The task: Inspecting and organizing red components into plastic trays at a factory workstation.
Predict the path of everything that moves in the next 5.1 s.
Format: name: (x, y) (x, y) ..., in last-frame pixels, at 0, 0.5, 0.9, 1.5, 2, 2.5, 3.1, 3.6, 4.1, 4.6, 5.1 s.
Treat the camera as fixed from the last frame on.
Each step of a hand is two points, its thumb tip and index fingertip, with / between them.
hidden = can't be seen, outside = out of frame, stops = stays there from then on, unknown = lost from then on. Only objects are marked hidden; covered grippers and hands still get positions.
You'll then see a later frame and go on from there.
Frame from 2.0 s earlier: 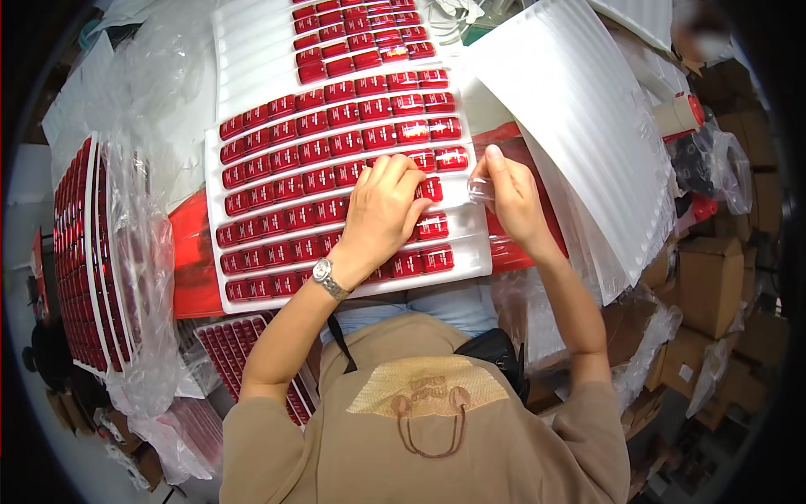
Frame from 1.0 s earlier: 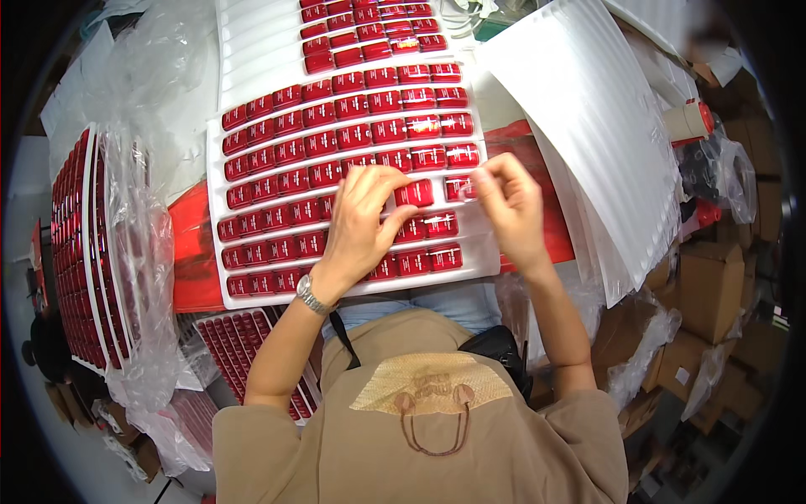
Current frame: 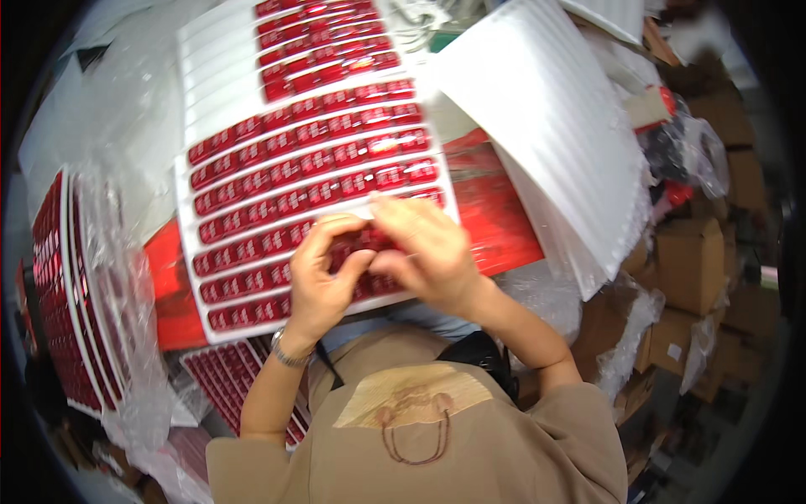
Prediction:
red bottle shell: (355, 243) (361, 217) stops
red bottle shell: hidden hidden (299, 234) (310, 228) (330, 226) stops
red bottle shell: hidden hidden hidden hidden (281, 239) (281, 242) (313, 303) (252, 280) (253, 281) (303, 235) (297, 236)
red bottle shell: hidden hidden hidden hidden hidden hidden (248, 251) (248, 251) (248, 251) (262, 271) (279, 294)
clear plastic insert: hidden hidden hidden hidden (407, 182) (305, 231) (305, 231) (305, 231) (305, 231) (318, 263) (337, 306)
left hand: (369, 251)/(361, 223) (338, 240)/(329, 212) (294, 247)/(287, 226) (313, 244)/(297, 220) (286, 250)/(275, 221) (288, 254)/(272, 232) (321, 320)/(305, 291) (261, 295)/(240, 271) (261, 295)/(239, 273) (304, 252)/(298, 226) (298, 302)/(285, 269)
right hand: (375, 258)/(376, 211) (601, 122)/(613, 109) (621, 105)/(621, 97) (325, 241)/(307, 211) (401, 177)/(396, 163) (366, 218)/(356, 188) (316, 303)/(312, 275) (398, 232)/(398, 225) (353, 255)/(337, 231) (359, 298)/(346, 274) (368, 330)/(359, 317)

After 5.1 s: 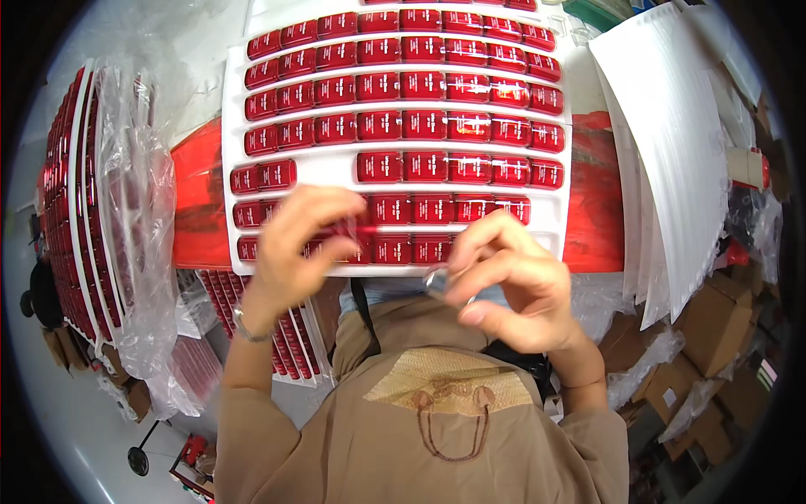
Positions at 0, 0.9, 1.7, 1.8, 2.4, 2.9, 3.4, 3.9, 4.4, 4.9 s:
red bottle shell: (470, 168) (472, 167) (461, 197) (473, 179) (463, 163) stops
red bottle shell: (346, 237) (340, 167) stops
red bottle shell: (277, 174) (277, 174) (277, 174) (277, 174) (273, 170) (269, 166) (476, 288) (471, 295) (471, 303) (301, 168)
red bottle shell: (246, 179) (246, 179) (246, 179) (246, 179) (246, 179) (246, 179) (246, 179) (246, 179) (246, 179) (295, 189)
left hand: (365, 249)/(359, 205) (345, 180)/(342, 144) (444, 219)/(440, 162) (415, 199)/(398, 141) (295, 170)/(283, 154) (274, 177)/(262, 153) (458, 298)/(487, 248) (453, 292)/(490, 253) (462, 327)/(493, 260) (301, 182)/(311, 153)
right hand: (458, 314)/(455, 299) (494, 188)/(498, 156) (483, 214)/(492, 172) (490, 200)/(498, 164) (561, 240)/(580, 195) (709, 147)/(714, 136) (474, 287)/(480, 255) (486, 286)/(490, 264) (484, 321)/(481, 281) (716, 220)/(716, 227)

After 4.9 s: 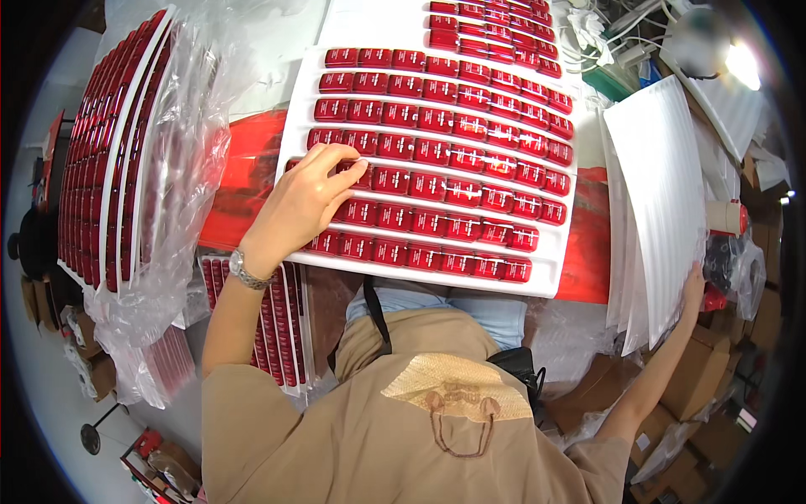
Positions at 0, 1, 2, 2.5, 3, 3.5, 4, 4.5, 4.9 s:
red bottle shell: (354, 189) (495, 243) (317, 172) stops
red bottle shell: (524, 238) (524, 238) (524, 238) (526, 238) (538, 242) (541, 242) stops
red bottle shell: hidden hidden (491, 231) (501, 238) (513, 246) (527, 255) (519, 238) stops
red bottle shell: hidden hidden (457, 227) hidden hidden hidden hidden (479, 238) (479, 233)
clear plastic insert: hidden hidden hidden (599, 250) (588, 259) (540, 241) hidden hidden hidden
left hand: (346, 188)/(362, 163) (480, 262)/(498, 216) (316, 185)/(314, 154) (518, 252)/(523, 225) (528, 257)/(538, 230) (525, 280)/(519, 246) (508, 254)/(518, 228) (486, 256)/(490, 225) (480, 249)/(485, 225)
right hand: (696, 264)/(696, 272) (581, 249)/(565, 233) (694, 178)/(704, 174) (606, 256)/(597, 222) (574, 247)/(586, 232) (549, 233)/(560, 231) (706, 223)/(715, 221) (606, 257)/(598, 244) (701, 228)/(701, 225)

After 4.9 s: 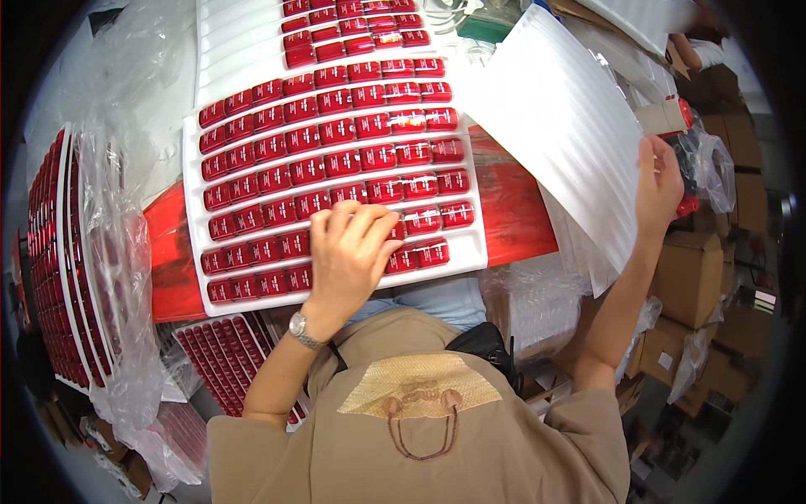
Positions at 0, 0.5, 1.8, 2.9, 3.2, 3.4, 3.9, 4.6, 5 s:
red bottle shell: hidden hidden (309, 238) (304, 229) (358, 274) (343, 279) (314, 240) stops
red bottle shell: (268, 247) (268, 247) (268, 247) (268, 247) (268, 247) (268, 247) (269, 245) (284, 242) hidden
white ribbed plastic tray: (567, 123) (567, 123) (567, 123) (567, 123) (567, 123) (567, 123) (567, 123) (575, 129) (617, 142)
left hand: (398, 243)/(393, 218) (362, 253)/(351, 224) (322, 253)/(313, 227) (309, 240)/(299, 215) (380, 292)/(357, 261) (360, 296)/(338, 265) (282, 258)/(270, 228) (290, 254)/(282, 232) (304, 249)/(297, 224)
right hand: (645, 143)/(645, 140) (590, 167)/(572, 161) (606, 138)/(599, 110) (645, 119)/(648, 121) (455, 204)/(448, 190) (339, 301)/(342, 224) (402, 217)/(403, 202) (578, 204)/(596, 177) (655, 226)/(647, 203)

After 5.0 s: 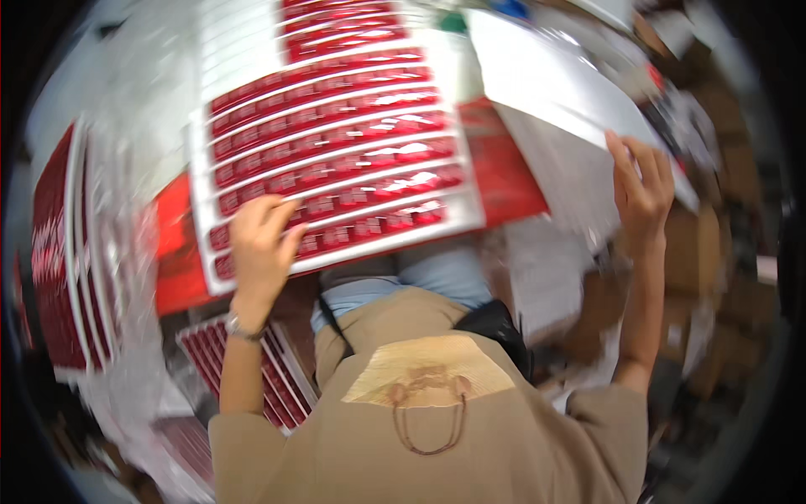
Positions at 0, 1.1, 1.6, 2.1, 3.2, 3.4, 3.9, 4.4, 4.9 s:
red bottle shell: hidden hidden hidden hidden (282, 258) (260, 228) (230, 241) (257, 226) (257, 226)
white ribbed plastic tray: (573, 88) (615, 418) (585, 463) hidden hidden hidden hidden hidden hidden
left hand: (299, 229)/(291, 204) (261, 183)/(262, 167) (251, 181)/(251, 166) (267, 226)/(264, 206) (297, 271)/(282, 245) (263, 241)/(255, 217) (247, 252)/(228, 228) (223, 246)/(211, 226) (435, 224)/(425, 192)
right hand: (626, 157)/(611, 132) (606, 411)/(617, 404) (565, 467)/(567, 466) (617, 192)/(624, 175) (309, 243)/(316, 206) (455, 73)/(448, 59) (350, 135)/(340, 128) (505, 155)/(499, 122) (496, 166)/(496, 150)

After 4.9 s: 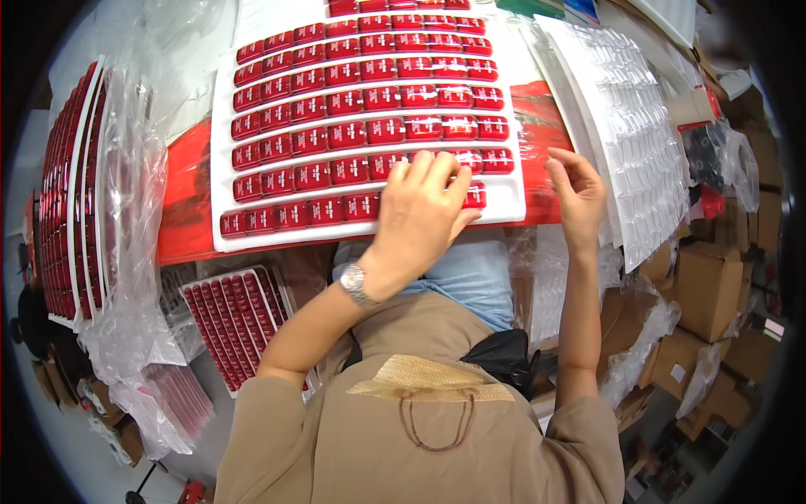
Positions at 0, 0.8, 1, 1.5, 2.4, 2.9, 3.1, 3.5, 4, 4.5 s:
red bottle shell: (472, 195) (492, 191) stops
red bottle shell: (447, 202) (440, 198) (438, 197) (438, 204) (453, 199) (464, 196) stops
red bottle shell: hidden hidden hidden hidden (439, 209) (426, 199) stops
red bottle shell: hidden hidden hidden hidden hidden (364, 207) (389, 215) (389, 206) stops
red bottle shell: (325, 210) (325, 210) (325, 210) (325, 210) (325, 210) hidden hidden hidden (343, 210) (348, 211)
clear plastic insert: hidden hidden hidden hidden hidden (606, 126) (461, 196) hidden hidden hidden
left hand: (474, 213)/(469, 177) (455, 217)/(453, 172) (440, 214)/(438, 182) (440, 218)/(438, 189) (457, 234)/(445, 193) (382, 223)/(375, 183) (406, 235)/(396, 199) (399, 226)/(392, 197) (366, 223)/(347, 191) (352, 229)/(342, 199)
right hand: (548, 164)/(550, 147) (608, 151)/(607, 141) (610, 151)/(614, 153) (598, 155)/(599, 152) (453, 220)/(463, 196) (598, 123)/(601, 116) (488, 183)/(483, 178) (610, 102)/(619, 92) (550, 105)/(544, 87) (601, 67)/(610, 60)

